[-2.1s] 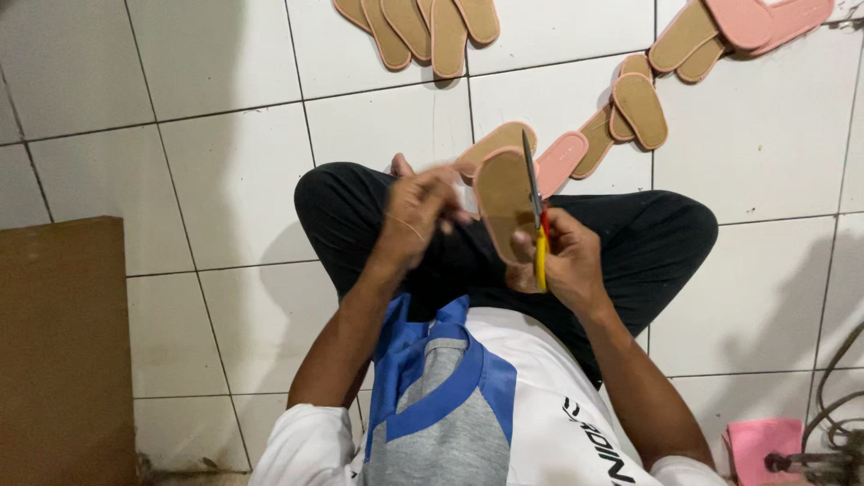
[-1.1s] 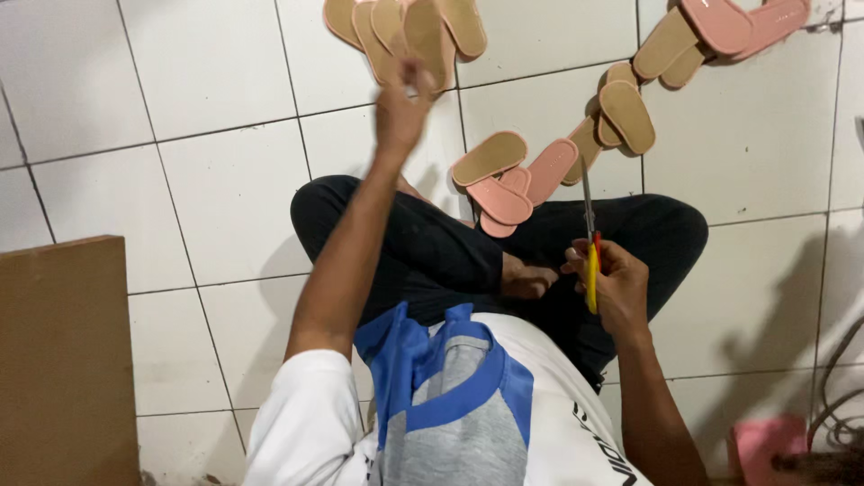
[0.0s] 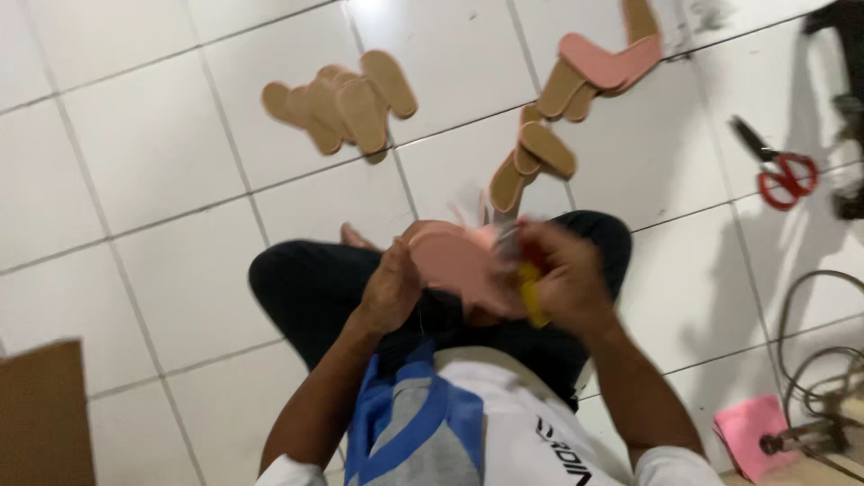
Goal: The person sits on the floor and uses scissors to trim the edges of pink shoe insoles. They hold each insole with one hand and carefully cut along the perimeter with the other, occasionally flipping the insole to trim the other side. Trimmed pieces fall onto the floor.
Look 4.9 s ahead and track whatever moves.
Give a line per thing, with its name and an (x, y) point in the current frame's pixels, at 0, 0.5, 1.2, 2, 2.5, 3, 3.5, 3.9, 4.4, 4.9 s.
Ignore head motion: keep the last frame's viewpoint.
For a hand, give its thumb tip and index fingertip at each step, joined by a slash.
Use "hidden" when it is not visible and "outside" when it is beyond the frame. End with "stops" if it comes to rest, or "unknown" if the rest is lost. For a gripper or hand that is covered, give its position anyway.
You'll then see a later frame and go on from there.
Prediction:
red and yellow scissors: (520, 263) (581, 260) (535, 304) stops
pink and tan insole: (462, 266) (472, 214) (480, 220) (486, 226) (484, 224) (483, 222) (480, 220) (482, 222) stops
left hand: (413, 241)/(442, 217) (422, 207)/(448, 218) (427, 213)/(454, 224) (430, 220)/(457, 231) (429, 222)/(456, 228) (425, 222)/(452, 231) (422, 219)/(449, 226) (424, 222)/(452, 233) (432, 227)/(459, 239) (427, 225)/(454, 233)
right hand: (502, 268)/(510, 241) (575, 285)/(553, 273) (589, 295)/(540, 347) (591, 299)/(535, 352) (585, 302)/(545, 344) (574, 305)/(526, 353) (588, 304)/(532, 359) (580, 303)/(549, 344) (584, 304)/(542, 348) (578, 302)/(524, 359)

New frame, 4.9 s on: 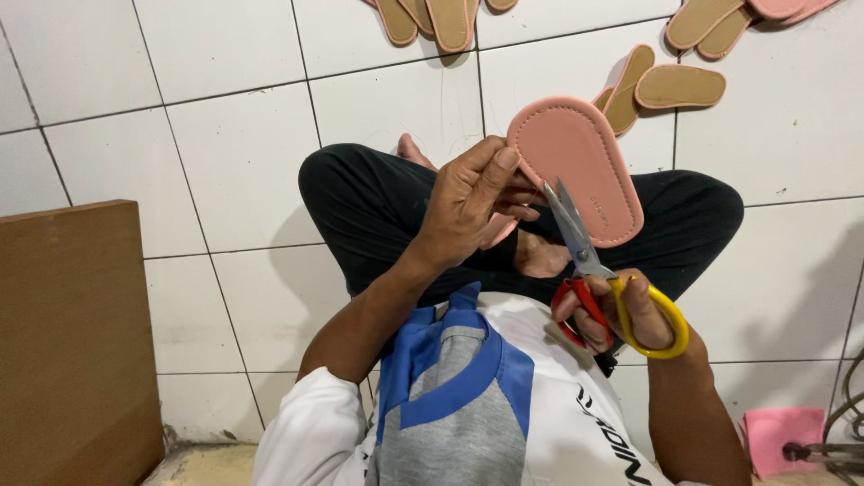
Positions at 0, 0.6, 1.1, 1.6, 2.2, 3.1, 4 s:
red and yellow scissors: (589, 266) (587, 270) (595, 267) (585, 271) (573, 260) (641, 196) (606, 268)
pink and tan insole: (576, 170) (574, 173) (570, 177) (569, 185) (570, 191) (566, 188) (540, 181)
pink and tan insole: hidden hidden hidden hidden hidden (598, 109) (584, 121)
left hand: (504, 155)/(530, 170) (506, 157)/(532, 172) (504, 156)/(531, 172) (508, 163)/(532, 179) (506, 172)/(533, 184) (504, 164)/(527, 145) (518, 160)/(520, 169)
right hand: (649, 275)/(565, 316) (648, 280)/(585, 318) (652, 282)/(575, 311) (644, 282)/(591, 312) (635, 261)/(556, 310) (591, 229)/(596, 226) (651, 286)/(576, 296)

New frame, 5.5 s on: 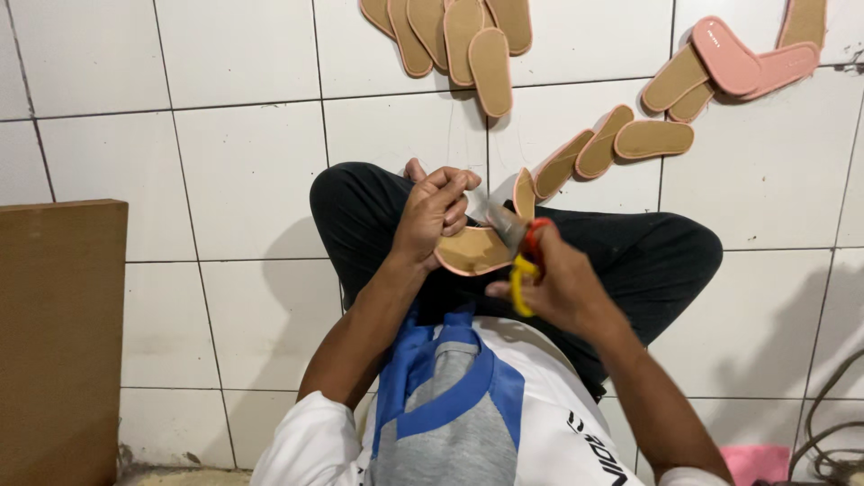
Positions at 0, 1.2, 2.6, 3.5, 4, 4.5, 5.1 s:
red and yellow scissors: (520, 243) (569, 290) (565, 285) (621, 226) (580, 291) (609, 262) (524, 245)
pink and tan insole: (474, 251) (555, 193) (573, 199) (573, 233) (540, 205) (546, 218) (495, 59)
pink and tan insole: (524, 193) (490, 247) (496, 256) hidden hidden (463, 273) (477, 252)
pink and tan insole: (563, 163) (596, 147) (596, 147) (582, 158) (567, 162) (566, 160) (524, 187)
pink and tan insole: (603, 142) hidden hidden hidden hidden hidden (564, 161)
left hand: (461, 177)/(469, 184) (492, 171)/(515, 186) (499, 181)/(522, 201) (521, 232)/(528, 224) (511, 189)/(513, 194) (512, 204)/(512, 215) (461, 170)/(468, 178)
right hand: (499, 294)/(526, 240) (643, 307)/(545, 341) (618, 292)/(549, 338) (598, 257)/(586, 272) (609, 310)/(552, 318) (586, 283)/(584, 274) (506, 276)/(535, 241)

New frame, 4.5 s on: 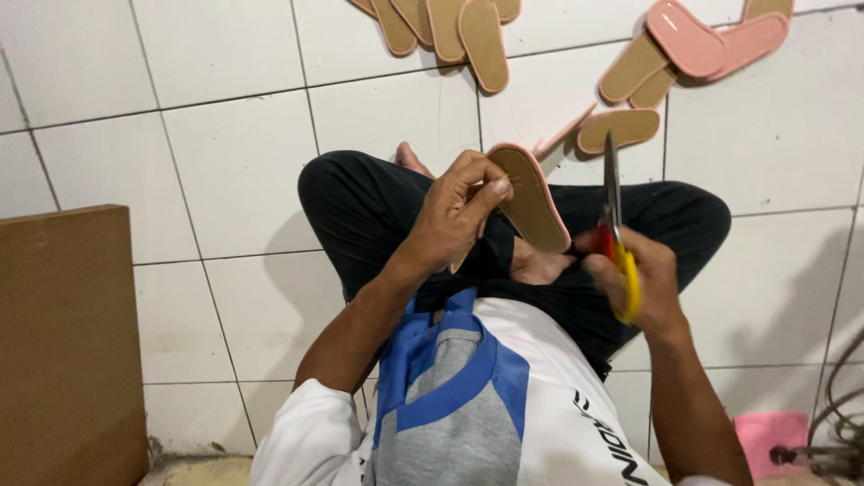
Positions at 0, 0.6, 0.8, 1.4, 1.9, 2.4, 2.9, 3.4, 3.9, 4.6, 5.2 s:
red and yellow scissors: (613, 236) (525, 224) (541, 238) (661, 206) (568, 269) (569, 272) (578, 267) (559, 264) (632, 255) (645, 190) (601, 248)
pink and tan insole: (531, 198) (471, 24) stops
pink and tan insole: (462, 257) (477, 234) (499, 219) (544, 176) (541, 177) (543, 184) (543, 179) (549, 186) (544, 183) (552, 182) (527, 187)
pink and tan insole: (564, 132) (522, 164) (521, 166) (501, 233) hidden hidden hidden hidden hidden hidden (454, 241)
pink and tan insole: (652, 89) (652, 89) (652, 89) hidden hidden hidden hidden hidden hidden hidden (563, 176)
pink and tan insole: (630, 69) (630, 69) (630, 69) (579, 138) (582, 140) (582, 140) (582, 140) (582, 140) (582, 140) (569, 136) (558, 133)
pink and tan insole: (686, 38) (686, 38) (686, 38) (597, 111) stops
pink and tan insole: (753, 40) (753, 40) (753, 40) (660, 107) stops
pink and tan insole: (768, 8) (768, 8) (768, 8) (678, 45) stops
left hand: (508, 183)/(509, 194) (456, 151)/(463, 159) (469, 148)/(494, 156) (476, 152)/(505, 169) (477, 149)/(502, 165) (481, 154)/(505, 171) (478, 155)/(503, 167) (483, 159)/(505, 175) (476, 159)/(503, 173) (514, 193)/(524, 192) (500, 173)/(500, 180)
right hand: (589, 259)/(589, 250) (508, 257)/(535, 220) (521, 252)/(552, 242) (621, 225)/(643, 201) (629, 281)/(546, 314) (634, 280)/(573, 319) (630, 283)/(558, 315) (622, 269)/(546, 323) (617, 269)/(603, 271) (597, 221)/(585, 227) (627, 261)/(572, 267)

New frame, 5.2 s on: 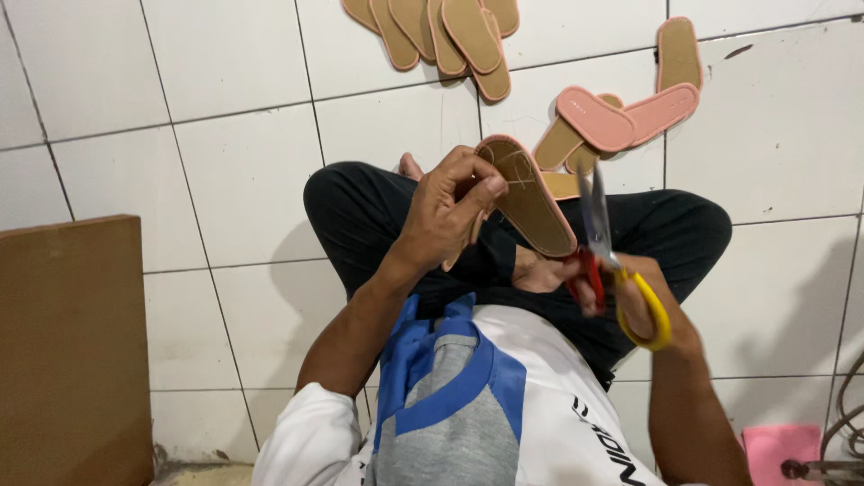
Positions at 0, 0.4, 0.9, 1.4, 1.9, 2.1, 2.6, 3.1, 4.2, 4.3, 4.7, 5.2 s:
red and yellow scissors: (602, 257) (594, 259) (608, 229) (604, 238) (601, 241) (616, 224) (590, 255) (611, 219) (607, 220) (609, 220) (608, 215) (489, 249)
pink and tan insole: (528, 196) (532, 203) (543, 216) (537, 234) (534, 230) (542, 210) (530, 214) (532, 226) (538, 217) (532, 217) (549, 176) (461, 67)
pink and tan insole: (456, 250) (463, 258) (462, 267) (467, 270) (472, 272) (474, 274) (460, 270) (460, 278) (467, 262) (463, 260) (451, 269) (455, 244)
pink and tan insole: hidden (492, 232) (489, 236) (494, 239) (500, 242) (502, 243) (488, 240) (485, 246) (500, 238) (489, 237) (474, 230) (479, 203)
pink and tan insole: (558, 185) (561, 184) (542, 177) (542, 177) (542, 177) (542, 177) (542, 177) (542, 177) (542, 177) (542, 177) (515, 185) (540, 181)
pink and tan insole: (558, 143) (550, 134) (545, 129) stops
left hand: (501, 183)/(501, 190) (503, 193)/(505, 199) (494, 187)/(498, 189) (505, 203)/(490, 170) (483, 187)/(480, 193) (507, 207)/(508, 211) (496, 208)/(497, 212) (497, 211)/(497, 214) (507, 199)/(508, 195) (503, 195)/(504, 194) (427, 173)/(460, 190) (413, 159)/(439, 169)
right hand: (628, 269)/(574, 276) (634, 270)/(580, 307) (567, 250)/(580, 245) (563, 263)/(576, 267) (565, 256)/(570, 257) (569, 250)/(572, 244) (651, 273)/(571, 312) (550, 254)/(566, 238) (592, 230)/(564, 236) (579, 243)/(570, 250) (574, 216)/(580, 215) (498, 278)/(507, 231)

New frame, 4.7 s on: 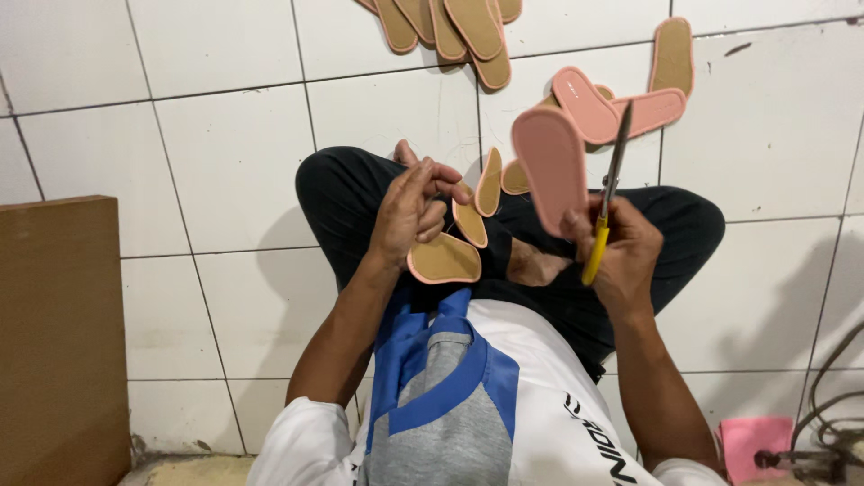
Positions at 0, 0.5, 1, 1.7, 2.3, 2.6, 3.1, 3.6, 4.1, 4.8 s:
red and yellow scissors: (603, 209) (483, 241) (633, 174) (562, 271) (557, 270) (555, 265) (556, 271) (561, 274) (556, 270) (549, 269)
pink and tan insole: (551, 169) (464, 52) stops
pink and tan insole: (444, 261) (449, 235) (542, 182) (536, 165) (541, 175) (544, 170) (545, 170) (544, 173) (550, 183) (551, 179)
pink and tan insole: (468, 221) (474, 194) (485, 223) hidden hidden hidden hidden hidden hidden hidden
pink and tan insole: (516, 177) (537, 173) hidden hidden hidden hidden hidden hidden hidden hidden
pink and tan insole: (585, 105) (585, 105) (576, 114) (556, 118) stops
pink and tan insole: (651, 111) (651, 111) (627, 122) (615, 128) stops
pink and tan insole: (672, 55) (672, 55) (659, 60) (642, 75) stops
left hand: (422, 161)/(455, 180) (408, 146)/(434, 158) (473, 170)/(507, 174) (471, 147)/(497, 162) (481, 155)/(504, 172) (478, 152)/(503, 170) (477, 154)/(504, 164) (478, 156)/(502, 171) (485, 162)/(509, 177) (483, 161)/(508, 179)
right hand: (570, 210)/(575, 208) (492, 270)/(502, 223) (565, 214)/(584, 203) (617, 285)/(541, 313) (621, 276)/(559, 316) (611, 277)/(559, 310) (612, 279)/(544, 326) (621, 283)/(553, 330) (616, 279)/(545, 324) (607, 272)/(561, 311)

